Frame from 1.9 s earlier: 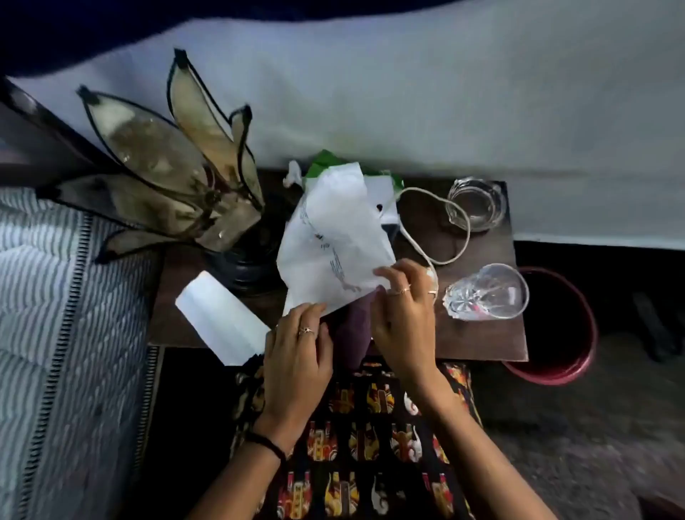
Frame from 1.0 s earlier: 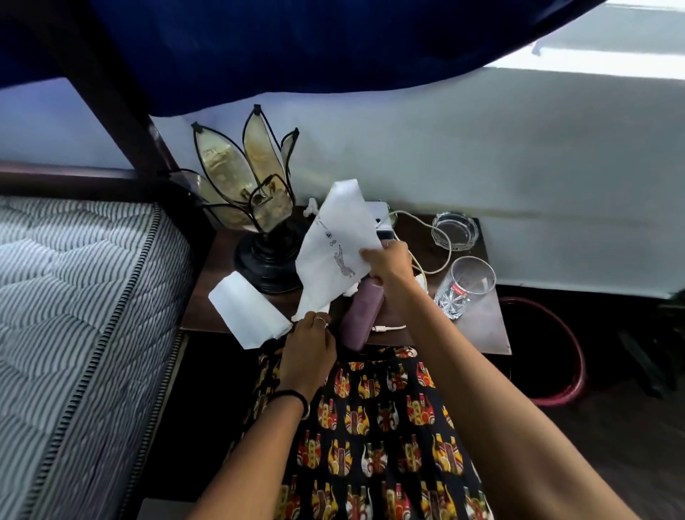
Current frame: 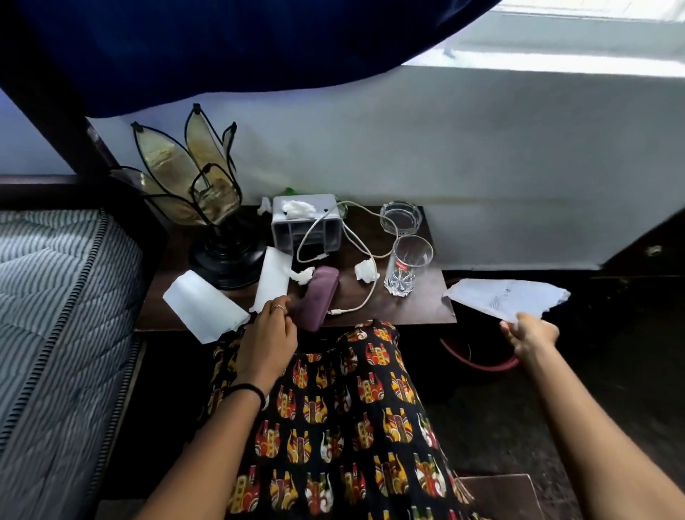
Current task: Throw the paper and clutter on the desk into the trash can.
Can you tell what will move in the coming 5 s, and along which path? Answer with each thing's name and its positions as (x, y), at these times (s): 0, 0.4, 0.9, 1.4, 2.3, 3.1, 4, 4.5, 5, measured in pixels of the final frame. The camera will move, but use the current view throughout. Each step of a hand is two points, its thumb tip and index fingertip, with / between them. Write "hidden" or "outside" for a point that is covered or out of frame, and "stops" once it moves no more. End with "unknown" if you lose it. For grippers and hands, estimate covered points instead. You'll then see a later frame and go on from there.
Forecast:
white paper sheet with scribbles: (506, 297) (510, 308) (453, 326) stops
crumpled white tissue ball: (366, 270) (366, 270) (366, 270) (413, 290) (490, 322) hidden hidden hidden hidden
small twisted white tissue: (303, 276) (303, 276) (303, 276) (303, 276) (303, 276) (303, 276) (291, 267) (392, 303) (482, 335)
left hand: (287, 314)/(288, 307) (282, 313)/(281, 298) (295, 309)/(298, 302) (300, 302)/(303, 300) (307, 304)/(309, 302) (305, 303)/(309, 301) (289, 296)/(286, 278) (280, 299)/(277, 285) (290, 308)/(286, 295)
right hand: (516, 320)/(520, 317) (516, 323)/(517, 324) (415, 302)/(408, 294) (367, 276)/(361, 271) (496, 325)/(490, 315) (434, 233)/(423, 226) (301, 263)/(297, 265) (455, 233)/(433, 217) (484, 319)/(477, 320)

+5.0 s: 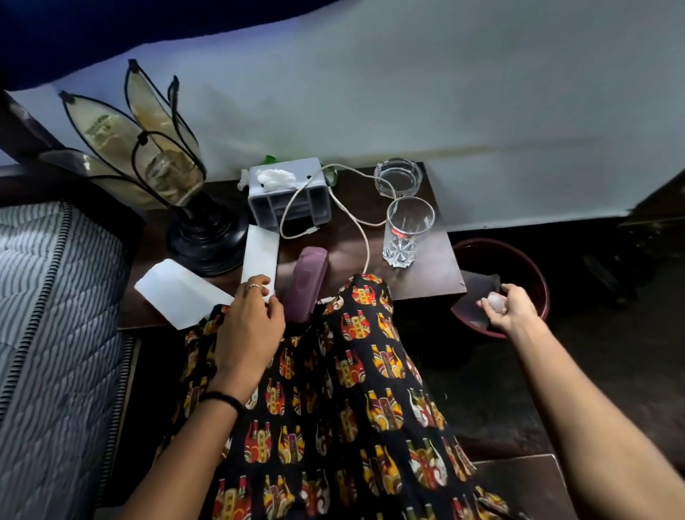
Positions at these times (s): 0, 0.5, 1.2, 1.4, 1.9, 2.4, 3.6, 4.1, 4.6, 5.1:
crumpled white tissue wad: (276, 179) (276, 179) (276, 179) (269, 184) (287, 159) (501, 136) hidden hidden hidden hidden
crumpled green wrapper: (269, 160) (269, 160) (269, 160) (269, 160) (269, 160) (269, 160) (269, 160) (269, 160) (276, 164) (272, 91)
left hand: (272, 293)/(268, 278) (281, 289)/(275, 275) (277, 283)/(275, 273) (275, 284)/(276, 271) (282, 281)/(283, 272) (292, 280)/(291, 271) (307, 277)/(304, 268) (308, 272)/(307, 258) stops
right hand: (498, 284)/(490, 286) (527, 251)/(517, 246) (301, 167)/(265, 145) (279, 184)/(247, 177) (298, 160)/(279, 160) (504, 134)/(496, 131) (380, 103)/(375, 106) (287, 142)/(306, 146) (292, 161)/(297, 164) (281, 90)/(271, 79)

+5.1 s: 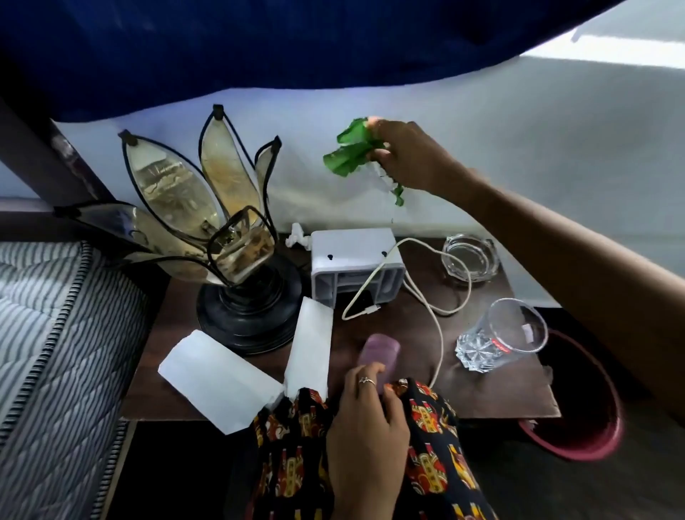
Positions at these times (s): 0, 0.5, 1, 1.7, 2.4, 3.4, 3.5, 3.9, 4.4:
crumpled green wrapper: (359, 152) (598, 247) (601, 382) (542, 424) stops
small white tissue scrap: (296, 236) (296, 236) (296, 236) (296, 236) (296, 236) (351, 204) (425, 226) (663, 336) (611, 414)
left hand: (393, 381)/(389, 357) (380, 387)/(377, 366) (382, 391)/(378, 377) (378, 384)/(376, 366) (347, 360)/(354, 345) (367, 358)/(374, 345) (371, 362)/(376, 348) (380, 382)/(384, 370) (367, 380)/(375, 369)
right hand: (373, 154)/(361, 140) (608, 254)/(621, 231) (643, 384)/(650, 398) (616, 253)/(588, 239) (298, 223)/(290, 219) (357, 206)/(343, 198) (427, 226)/(410, 216) (656, 333)/(655, 324) (623, 409)/(612, 411)

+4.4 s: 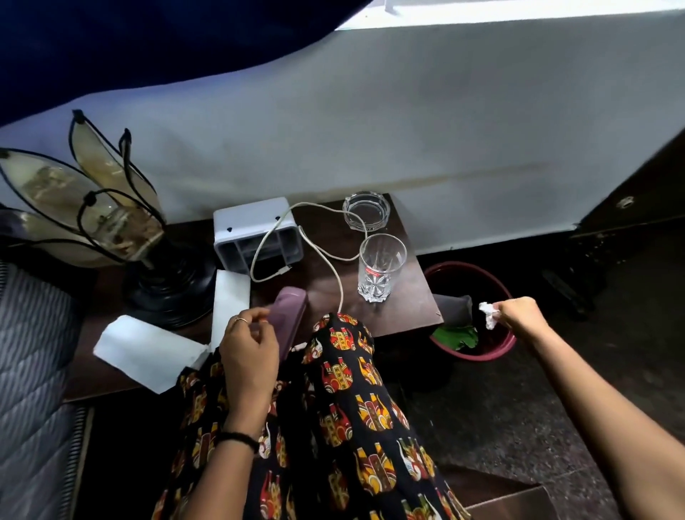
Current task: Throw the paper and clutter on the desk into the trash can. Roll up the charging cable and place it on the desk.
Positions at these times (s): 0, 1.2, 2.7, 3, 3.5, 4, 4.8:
gray plastic organizer box: (257, 236) (257, 236) (258, 213) stops
white charging cable: (321, 253) (321, 253) (321, 253) (321, 253) (278, 241) (273, 166) (109, 344)
left hand: (262, 319)/(270, 311) (231, 327)/(230, 309) (259, 309)/(258, 292) (259, 308)/(260, 292) (268, 310)/(268, 294) (231, 261)/(211, 239) unknown
right hand: (496, 308)/(492, 313) (247, 268)/(247, 255) (244, 185)/(248, 182) (255, 185)/(239, 181) (263, 185)/(259, 186) (267, 81)/(261, 76) (226, 302)/(204, 346)

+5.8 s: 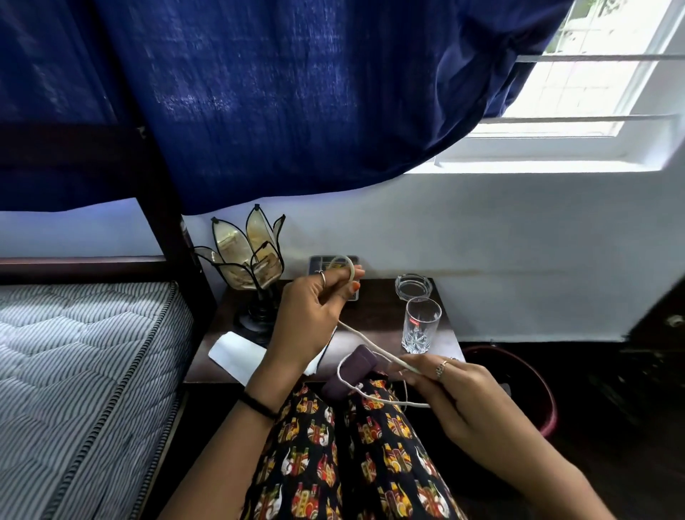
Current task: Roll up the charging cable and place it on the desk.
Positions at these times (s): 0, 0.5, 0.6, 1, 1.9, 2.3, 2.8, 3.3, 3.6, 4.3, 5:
white charging cable: (369, 343) (373, 323) (377, 302) (401, 258) (381, 200) (373, 216) (385, 211) (383, 241) (400, 264) (399, 295) (401, 276)
left hand: (356, 282)/(364, 267) (364, 301)/(379, 303) (364, 292)/(378, 299) (378, 267)/(393, 278) (359, 204)/(387, 199) (357, 196)/(369, 170) (357, 191)/(371, 167) (393, 240)/(404, 211) (403, 277)/(429, 264) (389, 280)/(416, 280) (409, 276)/(412, 249)
right hand: (406, 372)/(384, 357) (405, 331)/(384, 318) (407, 306)/(392, 296) (430, 263)/(414, 258) (392, 248)/(381, 262) (372, 317)/(365, 338) (404, 309)/(390, 333) (373, 377)/(341, 333) (409, 286)/(395, 298) (418, 309)/(400, 330) (410, 370)/(397, 343)

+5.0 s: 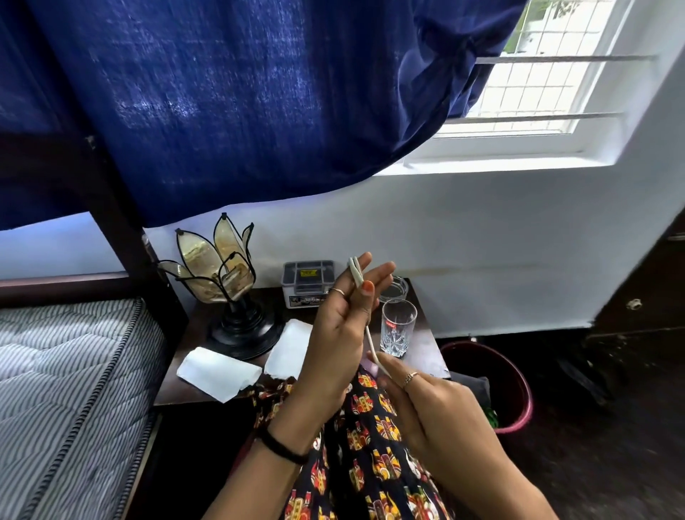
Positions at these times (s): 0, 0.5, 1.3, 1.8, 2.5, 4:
white charging cable: (361, 287) (385, 326) (392, 343) (395, 341) (346, 301) (375, 343)
left hand: (374, 284)/(376, 255) (382, 318)/(408, 308) (406, 354)/(424, 358) (386, 327)/(402, 343) (355, 281)/(369, 271) (356, 329)/(379, 340)
right hand: (379, 381)/(366, 352) (387, 335)/(384, 318) (391, 337)/(395, 322) (413, 332)/(395, 339) (373, 435)/(351, 390) (399, 315)/(384, 312)

